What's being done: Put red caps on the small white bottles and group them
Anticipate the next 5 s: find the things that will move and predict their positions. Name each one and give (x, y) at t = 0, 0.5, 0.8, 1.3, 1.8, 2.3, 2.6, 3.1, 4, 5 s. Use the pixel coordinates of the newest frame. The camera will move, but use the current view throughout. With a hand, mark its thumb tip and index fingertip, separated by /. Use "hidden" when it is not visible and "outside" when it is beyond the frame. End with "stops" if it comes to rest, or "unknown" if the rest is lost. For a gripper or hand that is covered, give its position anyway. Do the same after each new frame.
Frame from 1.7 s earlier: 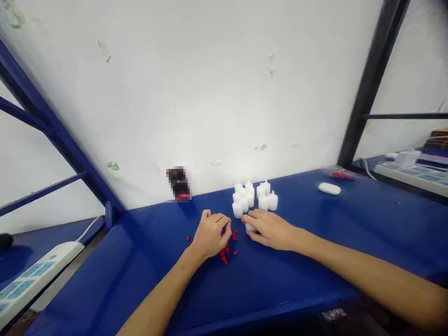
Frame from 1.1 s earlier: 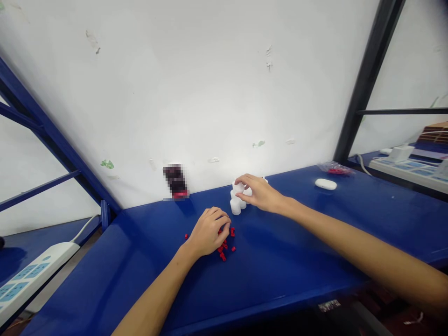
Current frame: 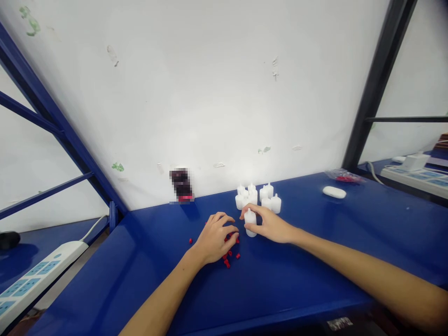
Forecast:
small white bottle: (250, 217) (261, 219) (262, 219) (265, 221) (270, 222) (269, 222) (266, 221) (265, 227) (266, 221) (268, 226)
left hand: (237, 235)/(240, 234) (242, 235)/(243, 237) (246, 237)/(244, 238) (248, 243)/(249, 238) (251, 249)/(255, 241) (248, 243)/(251, 243) (249, 242)/(252, 245) (244, 223)/(248, 223) (258, 214)/(257, 212) (256, 218)/(243, 236)
right hand: (247, 225)/(241, 218) (254, 207)/(253, 218) (255, 206)/(253, 219) (258, 210)/(255, 223) (265, 211)/(264, 226) (261, 208)/(262, 224) (257, 207)/(252, 219) (255, 215)/(259, 232) (258, 204)/(257, 227) (257, 212)/(262, 233)

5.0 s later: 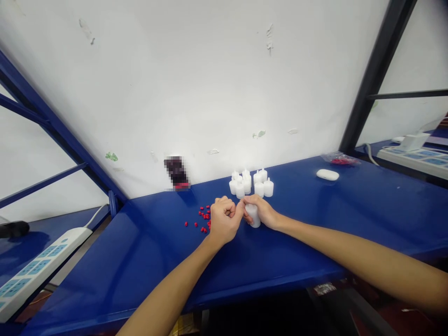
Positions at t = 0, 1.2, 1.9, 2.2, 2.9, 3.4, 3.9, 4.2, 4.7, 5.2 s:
small white bottle: (251, 210) (247, 207) (194, 198) stops
small white bottle: hidden hidden (249, 211) (250, 212) (246, 212) (247, 214) (250, 214) (252, 217) (200, 182) (196, 191)
small white bottle: hidden hidden hidden hidden hidden hidden hidden hidden (251, 211) (246, 219)
small red cap: hidden (243, 198) hidden hidden (190, 193) (190, 193) (190, 193) (190, 193) hidden hidden
left hand: (241, 203)/(227, 220) (243, 198)/(244, 196) (201, 195)/(202, 188) (215, 204)/(215, 206) (244, 204)/(247, 204) (247, 203)/(249, 201) (250, 209)/(250, 207) (251, 212)/(253, 211) (199, 182)/(200, 181) (191, 193)/(192, 193)
right hand: (243, 197)/(247, 216) (244, 193)/(242, 211) (235, 208)/(242, 216) (246, 217)/(245, 219) (241, 215)/(240, 217) (243, 211)/(237, 211) (243, 201)/(244, 216) (245, 206)/(249, 220) (244, 198)/(241, 209) (236, 208)/(244, 221)

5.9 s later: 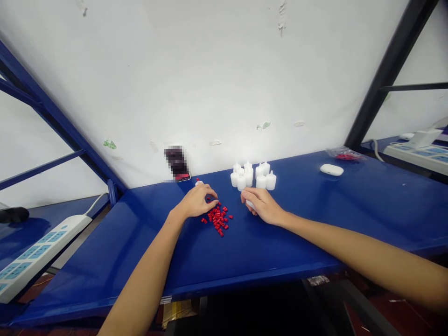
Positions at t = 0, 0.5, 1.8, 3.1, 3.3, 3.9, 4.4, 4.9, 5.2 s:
small white bottle: (250, 204) (249, 204) hidden (197, 179) stops
left hand: (218, 201)/(218, 200) (224, 203)/(224, 203) (247, 201)/(249, 203) (194, 177)/(196, 176) (194, 176)/(196, 173) (190, 177)/(188, 170) (227, 200)/(225, 202) (221, 189)/(214, 202) (218, 189)/(220, 187)
right hand: (242, 192)/(245, 205) (242, 191)/(246, 205) (241, 197)/(244, 208) (237, 203)/(235, 203) (239, 202)/(241, 204) (244, 200)/(238, 199) (246, 202)/(249, 207) (248, 196)/(250, 203) (244, 207)/(238, 204)

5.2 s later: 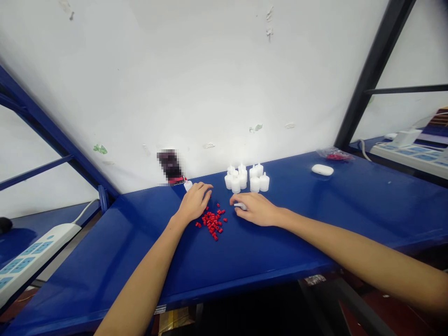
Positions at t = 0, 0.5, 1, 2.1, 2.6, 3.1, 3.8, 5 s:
small white bottle: (240, 205) (242, 204) (239, 203) (249, 208) (247, 207) (231, 193) (189, 187) hidden
left hand: (212, 191)/(214, 190) (222, 206)/(223, 206) (225, 205)/(226, 205) (244, 202)/(243, 201) (245, 204)/(246, 199) (224, 187)/(223, 190) (189, 188)/(188, 185) (200, 188)/(204, 187)
right hand: (239, 209)/(232, 206) (239, 207)/(237, 212) (237, 205)/(232, 208) (237, 196)/(246, 214) (239, 201)/(248, 211) (238, 195)/(234, 201) (261, 179)/(255, 174) (249, 176)/(245, 171)

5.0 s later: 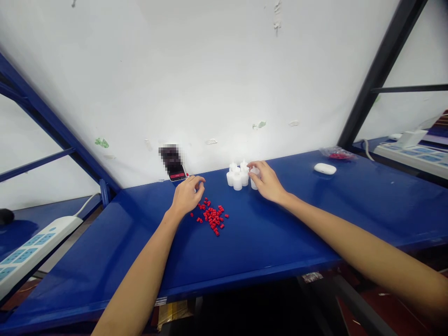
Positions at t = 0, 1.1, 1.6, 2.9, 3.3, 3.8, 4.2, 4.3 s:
small white bottle: (255, 174) (243, 196) (245, 197) (249, 202) (251, 205) (247, 205) (197, 182) (191, 182)
small white bottle: (255, 184) (245, 206) (252, 208) hidden hidden hidden hidden hidden
small red cap: hidden hidden (227, 189) hidden hidden hidden (189, 182) (186, 176)
left hand: (202, 184)/(206, 183) (220, 203)/(220, 204) (227, 192)/(227, 190) (242, 198)/(245, 198) (244, 202)/(247, 201) (243, 200)/(247, 199) (195, 179)/(196, 180) (186, 179)/(187, 179)
right hand: (251, 173)/(247, 168) (237, 194)/(234, 196) (238, 201)/(235, 200) (240, 194)/(244, 207) (241, 198)/(242, 211) stops

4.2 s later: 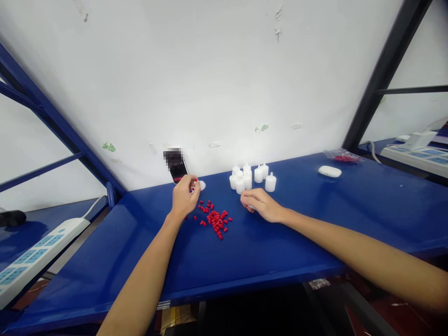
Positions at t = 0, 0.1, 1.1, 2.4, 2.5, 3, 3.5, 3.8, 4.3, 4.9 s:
small red cap: hidden hidden hidden hidden hidden (244, 195) (243, 201) (243, 205) hidden hidden
left hand: (199, 182)/(199, 183) (190, 182)/(191, 182) (209, 192)/(210, 195) (209, 203)/(213, 204) (211, 203)/(214, 203) (241, 199)/(245, 196) (244, 204)/(247, 203) (249, 207)/(250, 207) (254, 210)/(255, 211) (250, 205)/(254, 205)
right hand: (241, 199)/(249, 209) (242, 200)/(247, 211) (248, 192)/(245, 201) (248, 204)/(247, 198) (245, 204)/(245, 201) (248, 213)/(243, 203) (242, 207)/(246, 207) (244, 207)/(243, 211) (243, 209)/(250, 213) (241, 204)/(250, 210)

